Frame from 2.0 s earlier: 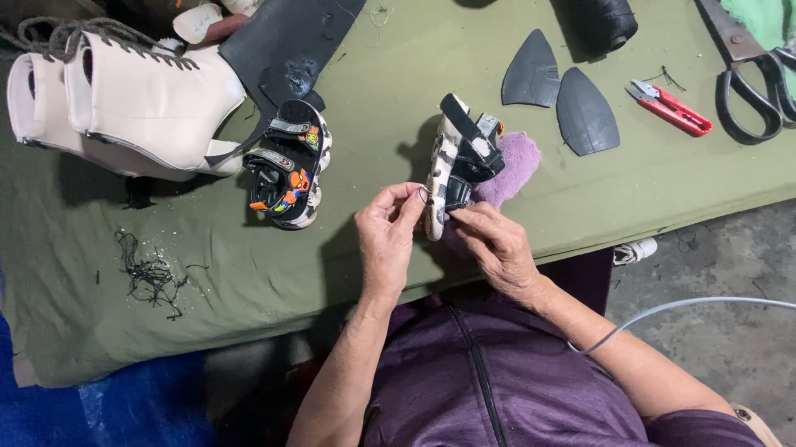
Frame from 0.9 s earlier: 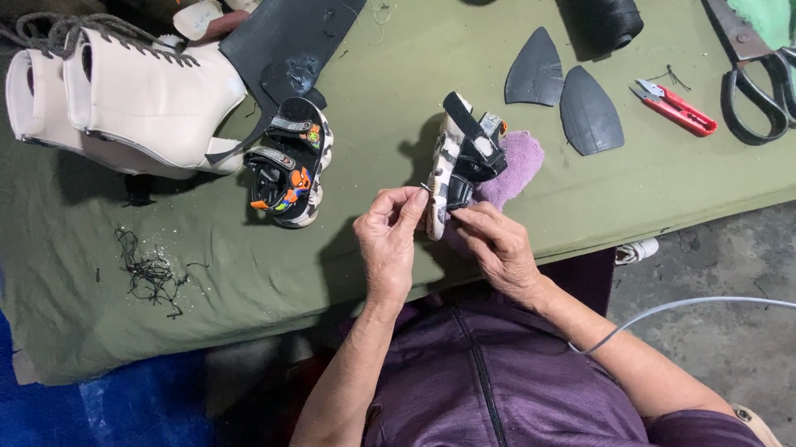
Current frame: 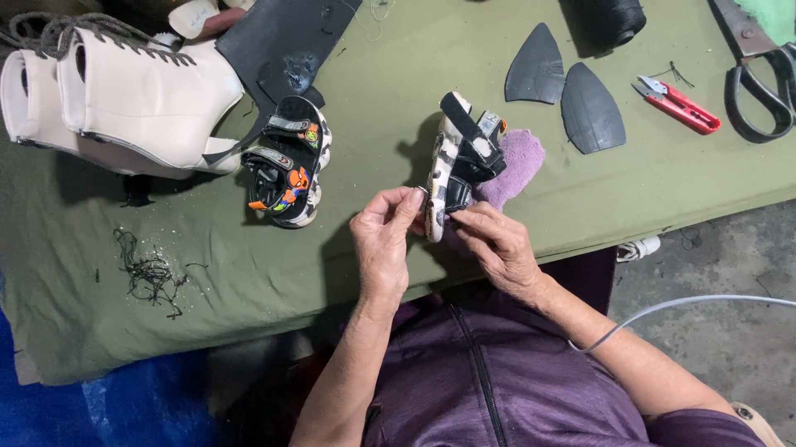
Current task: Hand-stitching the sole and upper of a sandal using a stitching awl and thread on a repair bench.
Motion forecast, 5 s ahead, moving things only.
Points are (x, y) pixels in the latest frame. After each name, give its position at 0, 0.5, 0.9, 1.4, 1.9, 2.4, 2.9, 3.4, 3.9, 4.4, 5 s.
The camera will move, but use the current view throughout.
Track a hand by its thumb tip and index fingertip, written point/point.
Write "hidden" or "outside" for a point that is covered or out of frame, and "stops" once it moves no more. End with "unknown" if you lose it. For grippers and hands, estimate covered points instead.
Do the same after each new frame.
left hand: (421, 193)/(421, 195) (428, 200)/(422, 191) (419, 211)/(423, 194) (428, 214)/(423, 198) (417, 215)/(422, 216) (423, 206)/(426, 200) (415, 208)/(420, 205) (428, 208)/(430, 215) (421, 216)/(421, 216) (430, 205)/(433, 211) (434, 200)/(426, 195)

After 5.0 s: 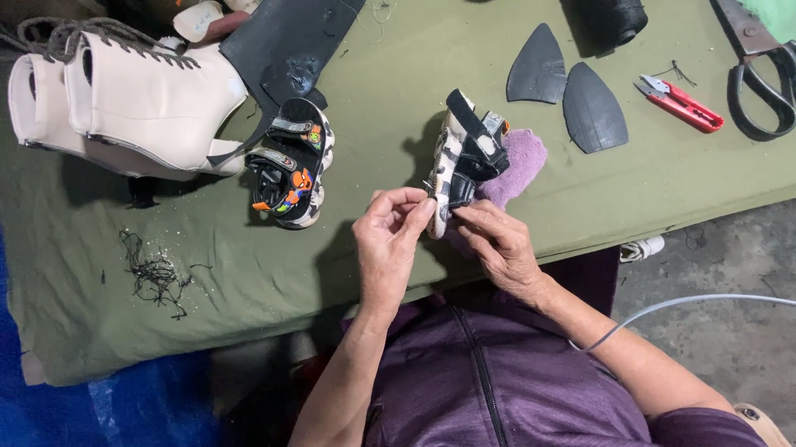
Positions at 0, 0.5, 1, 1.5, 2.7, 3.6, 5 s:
stitching awl with wooden handle: hidden hidden hidden hidden (457, 221) hidden (471, 211)
black stitching thread: (429, 194) (429, 197) (420, 207) (426, 200) hidden hidden hidden
left hand: (435, 202)/(426, 196) (429, 205)/(429, 206) (405, 213)/(408, 214) (413, 210)/(427, 206) (449, 202)/(428, 207) (456, 193)/(428, 205) (422, 197)/(414, 220)
right hand: (460, 224)/(453, 208) (461, 224)/(454, 208) (461, 224)/(455, 206) (462, 224)/(456, 205) (457, 226)/(449, 204) (462, 217)/(462, 192) (480, 216)/(466, 194)

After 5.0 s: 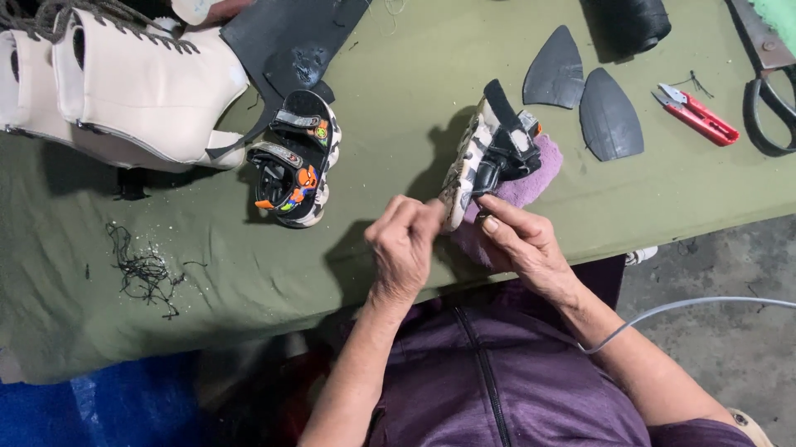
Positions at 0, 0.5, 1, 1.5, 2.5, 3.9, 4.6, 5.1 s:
black child's sandal with camouflage sole and open strap: (489, 151) (487, 152) (481, 150) (480, 148) (476, 142) (449, 140) (456, 139) (462, 142)
stitching awl with wooden handle: (484, 216) (482, 216) (471, 215) (471, 214) hidden hidden (439, 185) hidden
left hand: (440, 202)/(428, 225) (436, 194)/(423, 183) (458, 202)/(440, 187) (443, 188)/(432, 186) (425, 184)/(419, 194) (399, 178)/(402, 196) (403, 177)/(402, 192) (412, 180)/(405, 192)
right hand: (493, 222)/(479, 198) (491, 223)/(477, 200) (475, 222)/(462, 196) (480, 220)/(461, 189) (463, 222)/(446, 187) (441, 204)/(422, 175) (446, 195)/(425, 173) (452, 196)/(429, 174)

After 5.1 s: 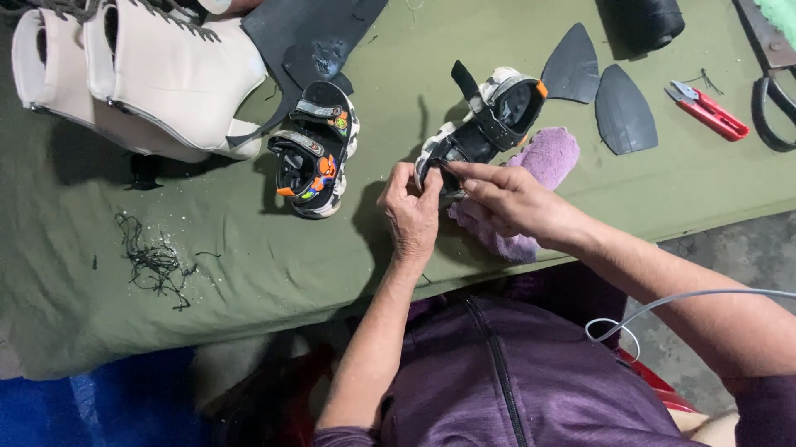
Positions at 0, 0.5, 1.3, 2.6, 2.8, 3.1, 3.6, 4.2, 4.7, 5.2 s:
black child's sandal with camouflage sole and open strap: (483, 132) (479, 132) (471, 134) (490, 117) (494, 117) (484, 120) (473, 128) (468, 129) (464, 132) (467, 136)
stitching awl with wooden handle: hidden hidden hidden (471, 165) (485, 167) (493, 178) (505, 196) (453, 169) (499, 193) (492, 205)
left hand: (431, 169)/(424, 182) (429, 170)/(422, 185) (423, 173)/(416, 156) (438, 155)/(424, 147) (439, 153)/(428, 144) (431, 154)/(419, 147) (421, 160)/(409, 154) stops
right hand: (472, 184)/(449, 164) (480, 188)/(438, 161) (462, 188)/(440, 172) (475, 183)/(457, 154) (484, 172)/(457, 143) (473, 182)/(450, 147) (478, 172)/(442, 150) (459, 178)/(424, 151) (471, 169)/(436, 151) (472, 180)/(437, 157)

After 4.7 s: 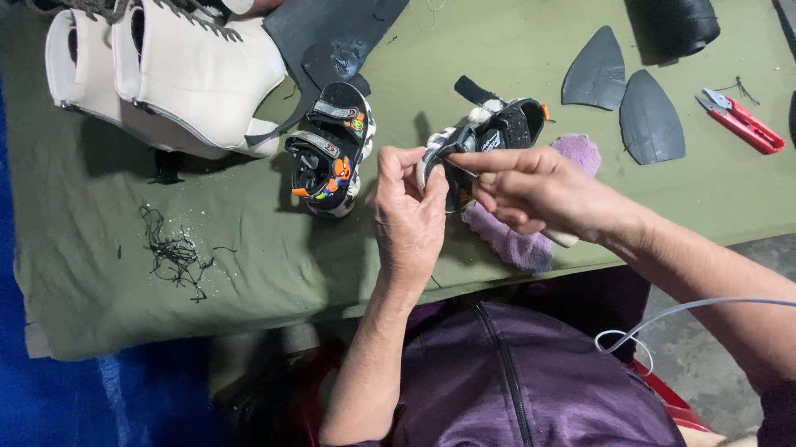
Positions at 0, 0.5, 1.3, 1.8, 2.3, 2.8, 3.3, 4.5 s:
black child's sandal with camouflage sole and open strap: (483, 143) (485, 146) (486, 146) (489, 145) (470, 147) (446, 160) (461, 165) (477, 205)
stitching awl with wooden handle: (516, 207) (510, 219) (511, 222) (475, 202) (482, 212) (502, 208) hidden (604, 136)
purple cloth: (522, 230) (522, 230) (522, 230) (522, 230) (522, 230) (522, 230) (528, 205) (533, 221)
left hand: (434, 170)/(422, 160) (435, 168)/(427, 163) (434, 172)/(426, 166) (441, 169)/(431, 158) (422, 170)/(415, 171) (393, 164)/(373, 153) (412, 176)/(395, 155) (470, 233)/(476, 240)
right hand: (489, 181)/(454, 160) (489, 191)/(454, 166) (490, 196)/(456, 168) (469, 210)/(455, 162) (492, 216)/(457, 186) (508, 214)/(477, 172) (580, 126)/(582, 85) (513, 228)/(511, 227)

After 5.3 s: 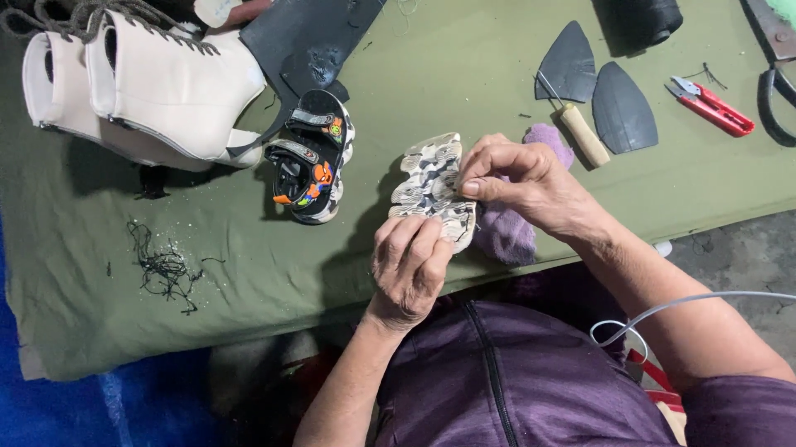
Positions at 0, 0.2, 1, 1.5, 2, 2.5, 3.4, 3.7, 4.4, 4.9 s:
black child's sandal with camouflage sole and open strap: (435, 192) (433, 190) (431, 207) (422, 212) (418, 217) (418, 226) (416, 232) (413, 234) (418, 225) (417, 221)
black stitching thread: (458, 196) (453, 184) (399, 134) (394, 125) (392, 161) (391, 198) (395, 201) (398, 186) (411, 186) (406, 179)
left hand: (445, 241)/(450, 237) (434, 228)/(443, 230) (388, 210)/(366, 204) (379, 211)/(360, 207) (377, 217)/(360, 213) (375, 222)/(364, 216) (371, 228)/(357, 219) (368, 227)/(354, 218) (378, 206)/(366, 194) (378, 203)/(363, 191)
right hand: (460, 194)/(460, 195) (450, 178)/(462, 186) (387, 95)/(411, 115) (387, 62)/(406, 73) (397, 131)/(407, 160) (392, 196)/(390, 194) (398, 197)/(404, 205) (404, 170)/(411, 178) (404, 172)/(418, 183) (405, 154)/(414, 174)

